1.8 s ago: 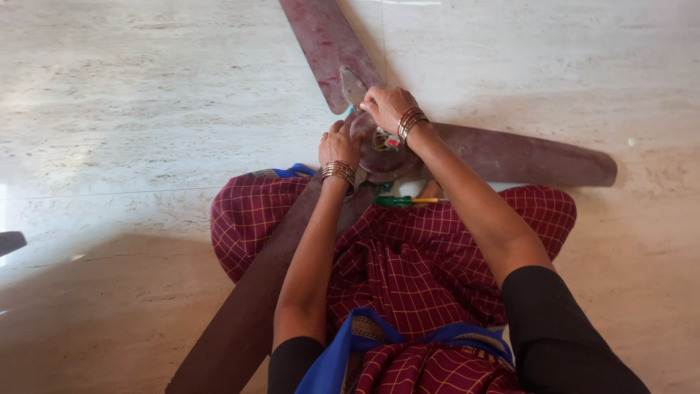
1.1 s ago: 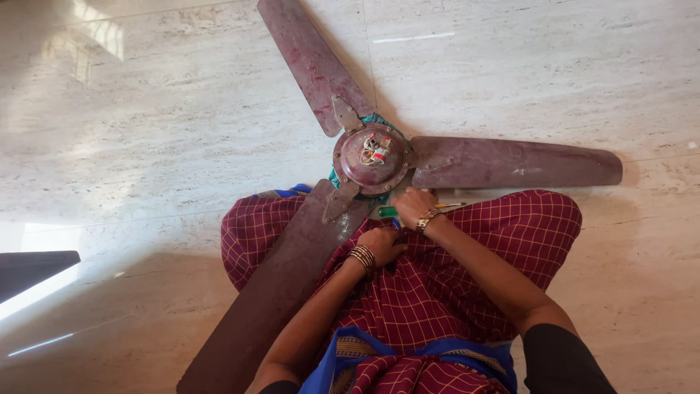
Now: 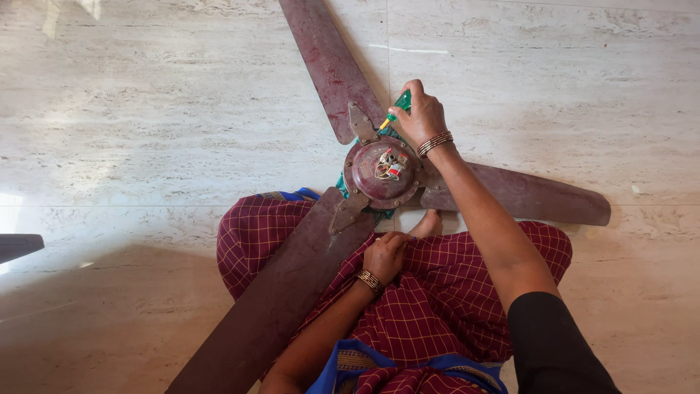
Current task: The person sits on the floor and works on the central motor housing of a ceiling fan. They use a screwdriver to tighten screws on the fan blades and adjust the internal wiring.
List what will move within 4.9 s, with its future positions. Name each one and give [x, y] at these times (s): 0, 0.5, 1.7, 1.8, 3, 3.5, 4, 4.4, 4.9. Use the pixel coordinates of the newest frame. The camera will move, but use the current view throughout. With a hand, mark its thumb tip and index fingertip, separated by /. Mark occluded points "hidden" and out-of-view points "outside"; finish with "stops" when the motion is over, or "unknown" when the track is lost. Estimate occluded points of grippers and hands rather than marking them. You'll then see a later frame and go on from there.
left hand: [404, 244]/[410, 239] [408, 265]/[392, 269] [406, 255]/[391, 251] [410, 257]/[388, 254] [407, 259]/[388, 254] [406, 255]/[387, 252] stops
right hand: [391, 109]/[408, 91] [388, 107]/[406, 92] [393, 111]/[400, 94] [393, 108]/[402, 93] [380, 100]/[390, 84] [400, 97]/[404, 83] [396, 109]/[397, 93] [386, 103]/[398, 88] [385, 100]/[395, 87]

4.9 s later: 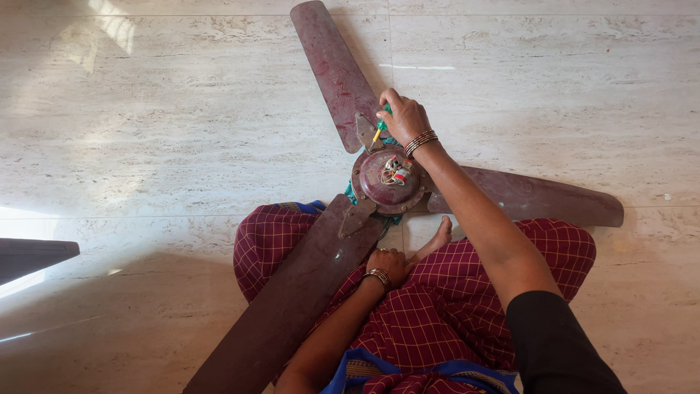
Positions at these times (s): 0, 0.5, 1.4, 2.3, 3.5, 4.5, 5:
green-handled screwdriver with yellow shaft: [382, 125] [377, 128] [370, 130] [371, 125] [375, 125] [369, 126] [365, 124]
left hand: [414, 264]/[398, 265] [415, 265]/[398, 265] [414, 263]/[397, 264] [375, 120]/[366, 112] [371, 118]/[365, 112] [372, 120]/[364, 108] [370, 118]/[361, 105]
right hand: [378, 114]/[386, 101] [373, 121]/[377, 106] [364, 122]/[366, 108] [370, 117]/[371, 102] [372, 116]/[380, 98] [371, 127]/[368, 107] [361, 123]/[368, 106]

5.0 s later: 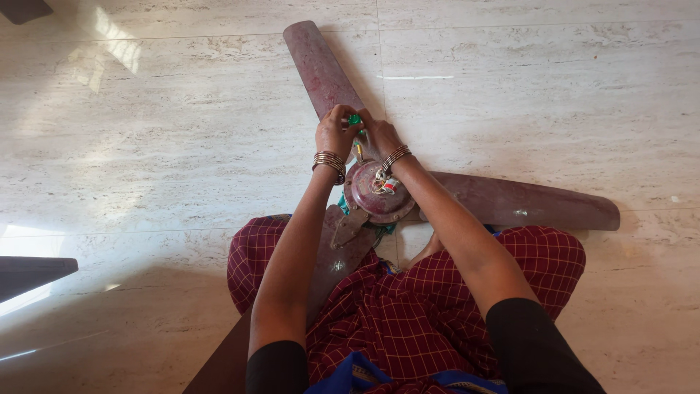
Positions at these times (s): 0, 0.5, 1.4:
left hand: [361, 128]/[352, 116] [350, 149]/[343, 144] [371, 121]/[359, 111]

